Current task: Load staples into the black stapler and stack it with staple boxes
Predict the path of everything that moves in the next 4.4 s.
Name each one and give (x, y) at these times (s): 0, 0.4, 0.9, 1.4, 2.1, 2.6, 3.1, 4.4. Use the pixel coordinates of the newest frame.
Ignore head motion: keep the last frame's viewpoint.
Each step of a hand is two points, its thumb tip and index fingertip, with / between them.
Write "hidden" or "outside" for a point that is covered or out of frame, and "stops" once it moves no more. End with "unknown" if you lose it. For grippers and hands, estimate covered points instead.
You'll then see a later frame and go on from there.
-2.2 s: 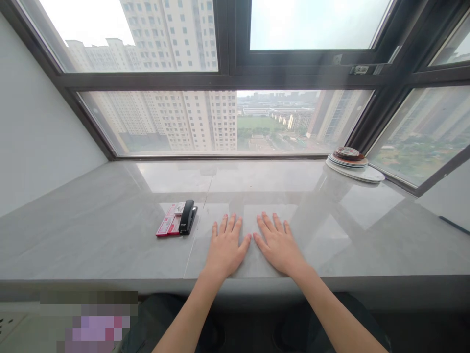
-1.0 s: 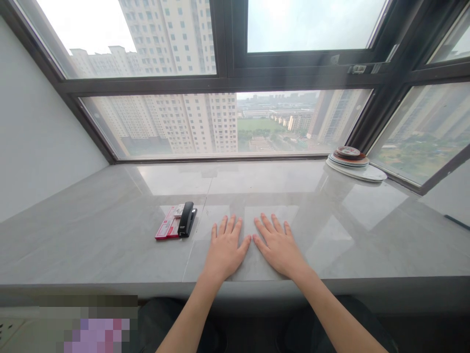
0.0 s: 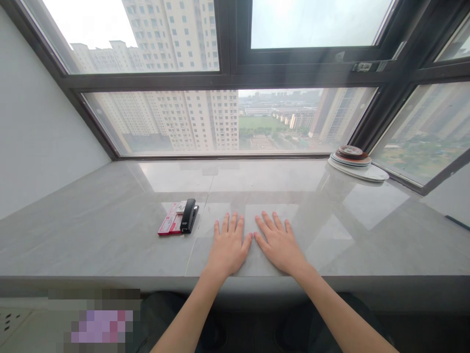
black stapler: (189, 216) (189, 216) (189, 216) (189, 216) (188, 215) (222, 206) (229, 207) (248, 209)
red and white staple box: (176, 225) (176, 225) (176, 225) (176, 225) (176, 225) (176, 225) (176, 225) (215, 234)

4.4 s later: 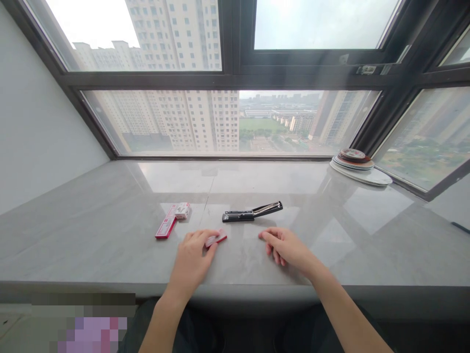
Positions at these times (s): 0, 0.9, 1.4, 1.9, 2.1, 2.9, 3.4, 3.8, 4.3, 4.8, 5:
black stapler: (251, 213) (251, 213) (251, 213) (251, 213) (251, 213) (255, 226) (255, 227) (258, 226) (241, 226) (254, 221) (259, 222)
red and white staple box: (216, 238) (251, 238) (250, 238) (253, 238) (251, 240) (249, 244) (249, 244) (249, 244) (249, 244) (248, 237) (230, 241)
left hand: (215, 241)/(221, 232) (243, 244)/(244, 225) (242, 244)/(244, 226) (237, 231)/(240, 228) (239, 233)/(242, 233) (235, 238)/(235, 233) (235, 237)/(235, 232) (234, 237)/(235, 232) (235, 238)/(235, 231) (234, 254)/(263, 247) (230, 249)/(243, 229)
right hand: (263, 233)/(261, 239) (255, 231)/(254, 235) (252, 231)/(252, 235) (263, 245)/(261, 237) (255, 246)/(254, 238) (242, 227)/(239, 228) (248, 227)/(249, 231) (273, 230)/(277, 237) (243, 228)/(244, 225) (257, 220)/(262, 220) (258, 220)/(269, 228)

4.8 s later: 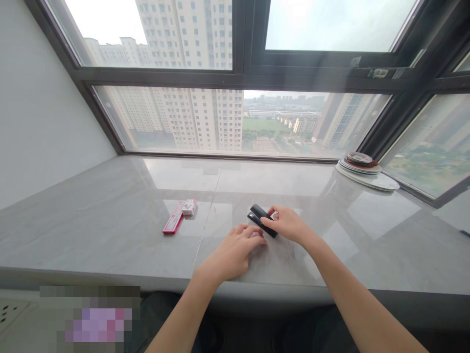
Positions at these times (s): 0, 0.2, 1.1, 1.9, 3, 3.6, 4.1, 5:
black stapler: (262, 221) (267, 221) (255, 224) (258, 227) (258, 227) (258, 227) (258, 227) (283, 225)
red and white staple box: (256, 236) (238, 239) (245, 232) (250, 240) (250, 240) (250, 240) (250, 240) (280, 244)
red and white staple box: (172, 226) (172, 226) (172, 226) (219, 234) (249, 236) (249, 236) (249, 236) (276, 241)
red and white staple box: (179, 209) (179, 209) (179, 209) (179, 209) (179, 225) (247, 232) (247, 230) (273, 232)
small white staple box: (189, 207) (189, 207) (189, 207) (189, 207) (189, 207) (189, 207) (217, 207) (267, 213)
left hand: (242, 252)/(271, 247) (238, 247)/(251, 228) (252, 244)/(250, 216) (225, 246)/(223, 224) (182, 234)/(181, 221) (254, 244)/(252, 219) (219, 202)/(214, 207) (263, 218)/(262, 215)
right hand: (264, 219)/(269, 220) (266, 220)/(276, 229) (254, 223)/(257, 224) (254, 224)/(257, 221) (258, 229)/(258, 224) (259, 230)/(259, 224) (253, 253)/(262, 226) (279, 248)/(276, 238)

